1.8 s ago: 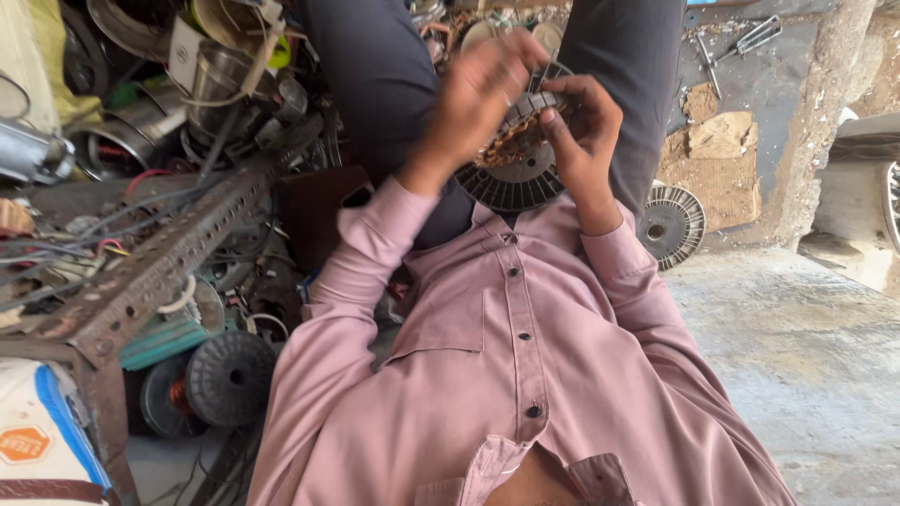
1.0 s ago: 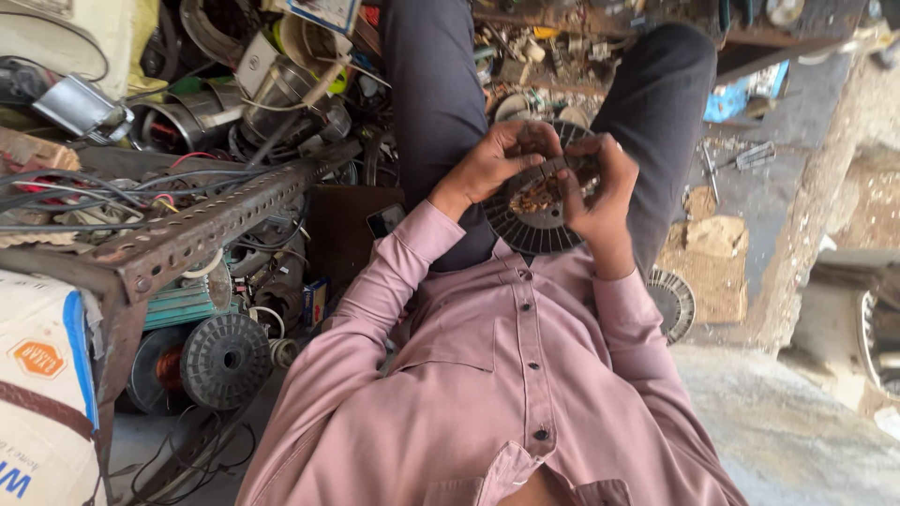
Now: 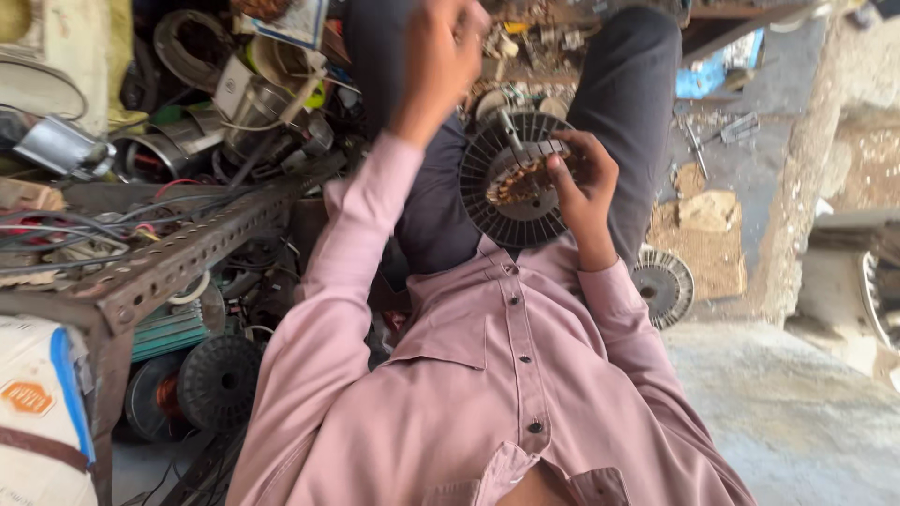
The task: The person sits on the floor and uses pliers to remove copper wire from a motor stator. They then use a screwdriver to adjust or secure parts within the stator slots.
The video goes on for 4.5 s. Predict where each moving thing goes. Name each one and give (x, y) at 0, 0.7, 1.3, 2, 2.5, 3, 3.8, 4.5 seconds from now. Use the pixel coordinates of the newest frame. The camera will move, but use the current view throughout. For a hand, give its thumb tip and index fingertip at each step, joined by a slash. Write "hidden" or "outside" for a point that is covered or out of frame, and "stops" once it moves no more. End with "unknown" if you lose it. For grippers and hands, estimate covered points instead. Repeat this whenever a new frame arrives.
round motor stator with copper windings and shaft: (526, 169) (528, 172) (522, 193) (519, 195) (517, 200) (518, 202) (517, 180) (512, 182)
left hand: (500, 41)/(505, 33) (514, 143)/(521, 130) (524, 154)/(521, 144) (517, 153)/(527, 150) (510, 171)/(513, 161) (514, 170)/(515, 161) (516, 149)/(511, 140) (512, 151)/(515, 136)
right hand: (551, 155)/(556, 135) (534, 160)/(562, 135) (522, 174)/(553, 151) (534, 173)/(536, 157) (526, 182)/(535, 163) (528, 181)/(541, 167) (529, 163)/(547, 144) (527, 163)/(535, 151)

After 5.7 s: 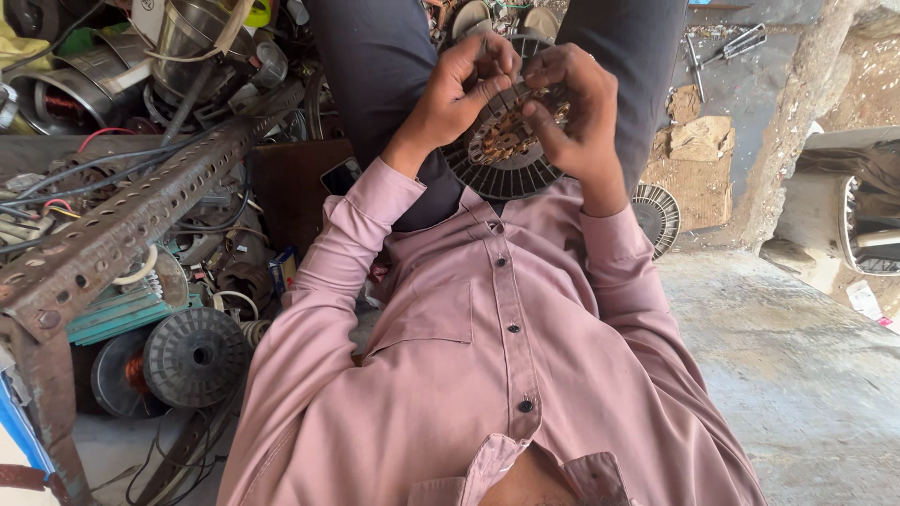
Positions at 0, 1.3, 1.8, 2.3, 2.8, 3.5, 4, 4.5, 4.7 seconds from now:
round motor stator with copper windings and shaft: (512, 124) (518, 109) (520, 108) (526, 108) (514, 109) (514, 110) (510, 114) (519, 109) (526, 107)
left hand: (512, 81)/(502, 69) (495, 28)/(494, 14) unknown
right hand: (524, 104)/(539, 85) (550, 82)/(555, 64) (551, 80)/(559, 60) (541, 85)/(561, 62) (521, 85)/(539, 72) (528, 91)/(550, 62) (517, 88)/(550, 65) (565, 76)/(559, 62) (557, 77)/(563, 59)

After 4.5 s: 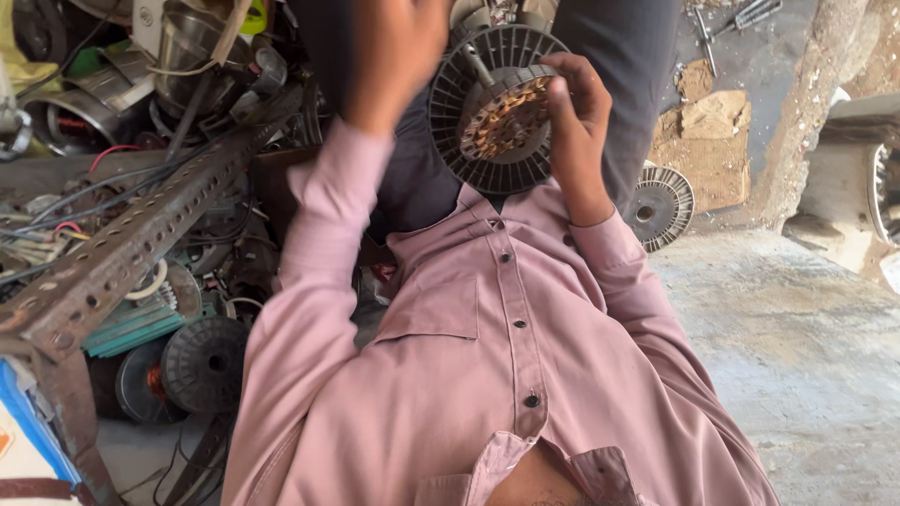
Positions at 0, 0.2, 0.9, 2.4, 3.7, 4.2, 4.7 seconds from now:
right hand: (549, 73)/(543, 59) (541, 75)/(547, 57) (497, 105)/(513, 70) (529, 83)/(538, 59) (504, 100)/(517, 67) (520, 93)/(528, 72) (512, 92)/(536, 68)

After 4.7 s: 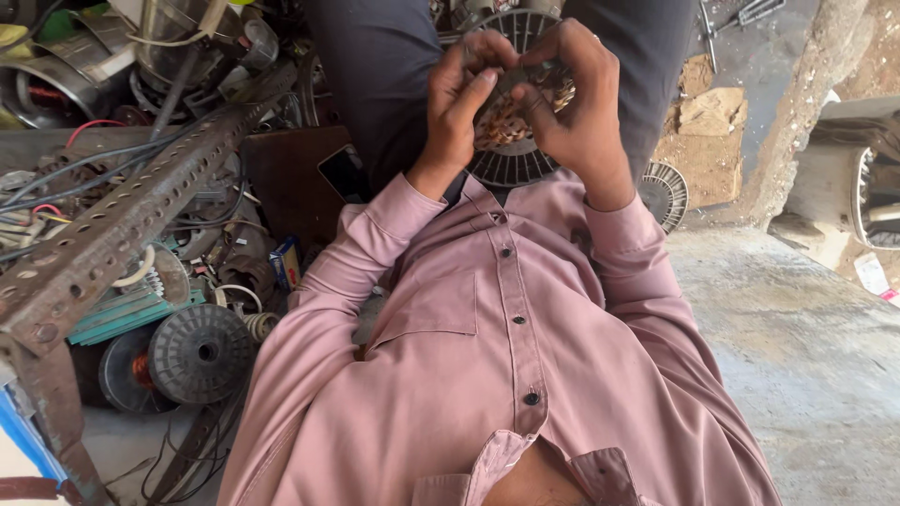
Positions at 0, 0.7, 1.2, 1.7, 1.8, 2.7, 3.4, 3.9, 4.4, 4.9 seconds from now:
round motor stator with copper windings and shaft: (517, 104) (506, 112) (514, 117) (508, 121) (512, 116) (507, 111) (514, 108) (511, 112) (524, 104) (516, 111)
left hand: (491, 76)/(505, 49) (504, 80)/(494, 68) (496, 53)/(491, 55) unknown
right hand: (515, 87)/(540, 63) (509, 102)/(522, 71) (521, 104)/(532, 74) (531, 95)/(537, 67) (530, 90)/(539, 64) (502, 98)/(521, 76) (516, 97)/(538, 55) (542, 85)/(546, 59) (525, 88)/(549, 63) (514, 106)/(534, 70)

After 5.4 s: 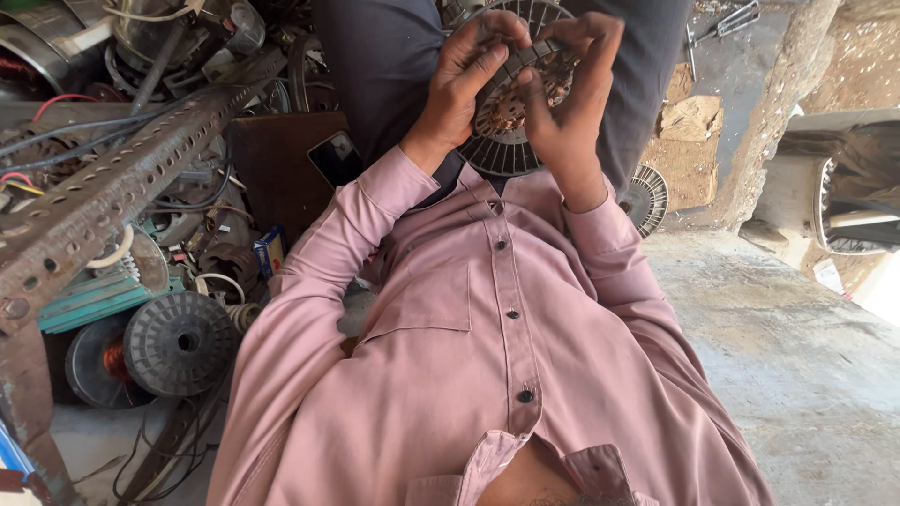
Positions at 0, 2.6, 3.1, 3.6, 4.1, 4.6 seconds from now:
round motor stator with copper windings and shaft: (520, 84) (524, 84) (524, 84) (525, 83) (535, 74) (524, 87)
left hand: (506, 49)/(518, 35) (514, 87)/(501, 71) (509, 92)/(495, 71) (502, 90)/(500, 72) (509, 82)/(502, 45) (505, 86)/(506, 51)

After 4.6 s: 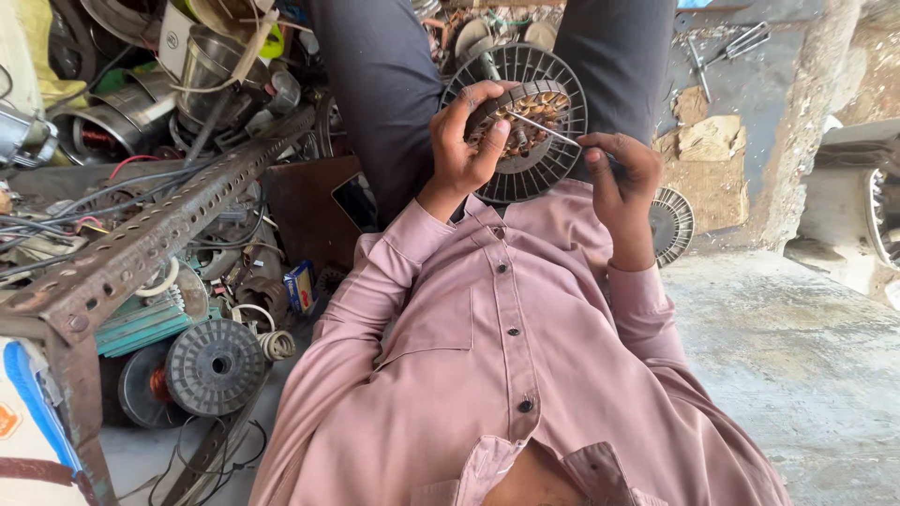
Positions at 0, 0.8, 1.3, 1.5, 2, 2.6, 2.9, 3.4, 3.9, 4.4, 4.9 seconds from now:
thin screwdriver with dark blue handle: (574, 142) (536, 158) (553, 153) (550, 152) (543, 148) (547, 154) (541, 148) (552, 150) (571, 143) (560, 135) (535, 139)
left hand: (501, 119)/(498, 90) (490, 120)/(496, 95) (494, 115)/(487, 90) (497, 112)/(479, 94) (501, 107)/(478, 105) (494, 103)/(481, 95) (504, 107)/(483, 96) (503, 107)/(483, 94) (507, 109)/(489, 103) stops
right hand: (592, 143)/(588, 140) (544, 179)/(537, 154) (564, 164)/(559, 149) (564, 159)/(558, 145) (553, 164)/(548, 147) (557, 165)/(550, 151) (554, 161)/(547, 144) (563, 162)/(561, 152) (584, 150)/(579, 143) (576, 150)/(567, 139) (540, 150)/(533, 132)

